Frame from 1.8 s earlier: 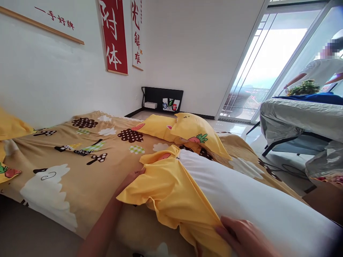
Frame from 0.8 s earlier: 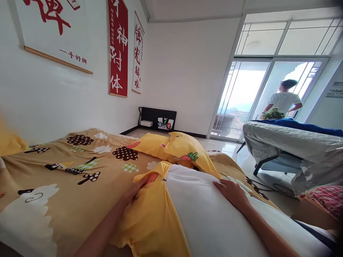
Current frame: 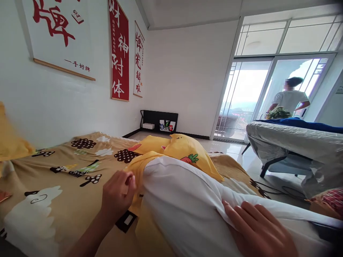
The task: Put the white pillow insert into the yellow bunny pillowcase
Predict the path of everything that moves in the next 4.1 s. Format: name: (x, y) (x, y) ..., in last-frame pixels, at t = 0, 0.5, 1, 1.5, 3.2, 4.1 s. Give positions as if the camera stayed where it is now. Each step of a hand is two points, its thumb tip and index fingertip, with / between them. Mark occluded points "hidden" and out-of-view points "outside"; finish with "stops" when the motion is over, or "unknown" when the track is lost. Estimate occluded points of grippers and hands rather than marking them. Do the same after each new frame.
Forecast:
white pillow insert: (220, 211) outside outside (273, 249) (233, 221) (246, 230)
yellow bunny pillowcase: (138, 196) (134, 240) (129, 203) (152, 180) (165, 182) (166, 176)
left hand: (132, 177)/(133, 180) (144, 182)/(138, 178) (140, 166)/(146, 160) (188, 173)/(189, 171) (135, 172)/(132, 168) (142, 137)/(139, 142)
right hand: (236, 216)/(222, 208) (209, 246)/(209, 210) (163, 211)/(157, 188) (177, 181)/(174, 180) (180, 159)/(183, 166) unknown

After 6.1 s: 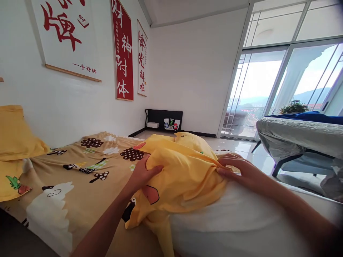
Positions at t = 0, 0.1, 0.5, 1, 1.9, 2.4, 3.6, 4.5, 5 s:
white pillow insert: (247, 221) (249, 219) (243, 219) (251, 221) (295, 239) (286, 227) (270, 225) (244, 223) (260, 242)
yellow bunny pillowcase: (176, 182) (176, 182) (167, 189) (176, 189) (167, 205) (170, 198) (185, 186) (172, 163) (180, 179)
left hand: (163, 166)/(159, 160) (164, 170)/(159, 160) (136, 157)/(146, 158) (143, 192)/(158, 195) unknown

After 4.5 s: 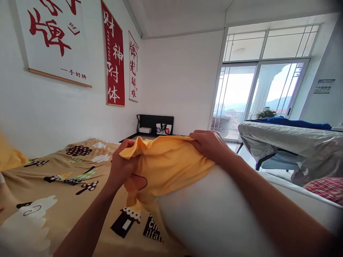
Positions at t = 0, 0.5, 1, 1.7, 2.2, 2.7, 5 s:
white pillow insert: (225, 214) (239, 229) (246, 232) (222, 218) (225, 213) (216, 210) (222, 206)
yellow bunny pillowcase: (163, 166) (171, 180) (167, 181) (150, 171) (145, 171) (141, 168) (141, 194)
left hand: (139, 152)/(137, 147) (163, 162)/(155, 156) (143, 134)/(135, 148) (121, 143)/(117, 146) (118, 135)/(116, 143) (177, 172)/(182, 165) (177, 232)/(172, 233)
right hand: (190, 141)/(194, 147) (193, 165)/(200, 173) (208, 163)/(211, 171) (195, 149)/(210, 153) (216, 148)/(230, 153) (206, 147)/(213, 156) (241, 217)/(224, 208)

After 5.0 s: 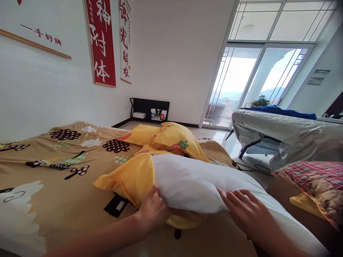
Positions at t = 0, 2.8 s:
yellow bunny pillowcase: (134, 178) (142, 184)
left hand: (169, 212)/(164, 212) (128, 182)/(127, 177)
right hand: (233, 200)/(218, 192) (172, 213)/(176, 207)

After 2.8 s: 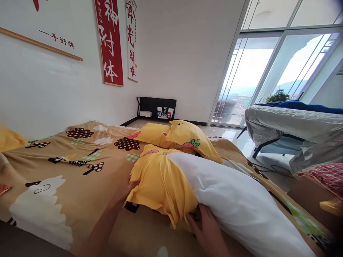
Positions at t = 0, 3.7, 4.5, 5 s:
white pillow insert: (233, 196) (226, 178) (228, 192) (217, 180)
yellow bunny pillowcase: (161, 182) (129, 155) (108, 170) (125, 140)
right hand: (190, 213)/(193, 206) (262, 178)/(270, 154) (201, 178)/(179, 167) (193, 150)/(178, 141)

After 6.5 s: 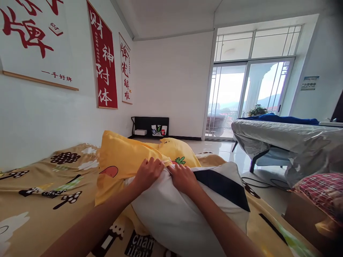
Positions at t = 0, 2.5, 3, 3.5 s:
white pillow insert: (188, 207) (210, 236) (207, 253) outside
yellow bunny pillowcase: (126, 163) hidden (149, 190) (151, 190)
right hand: (173, 173)/(170, 170) (147, 216)/(146, 213) unknown

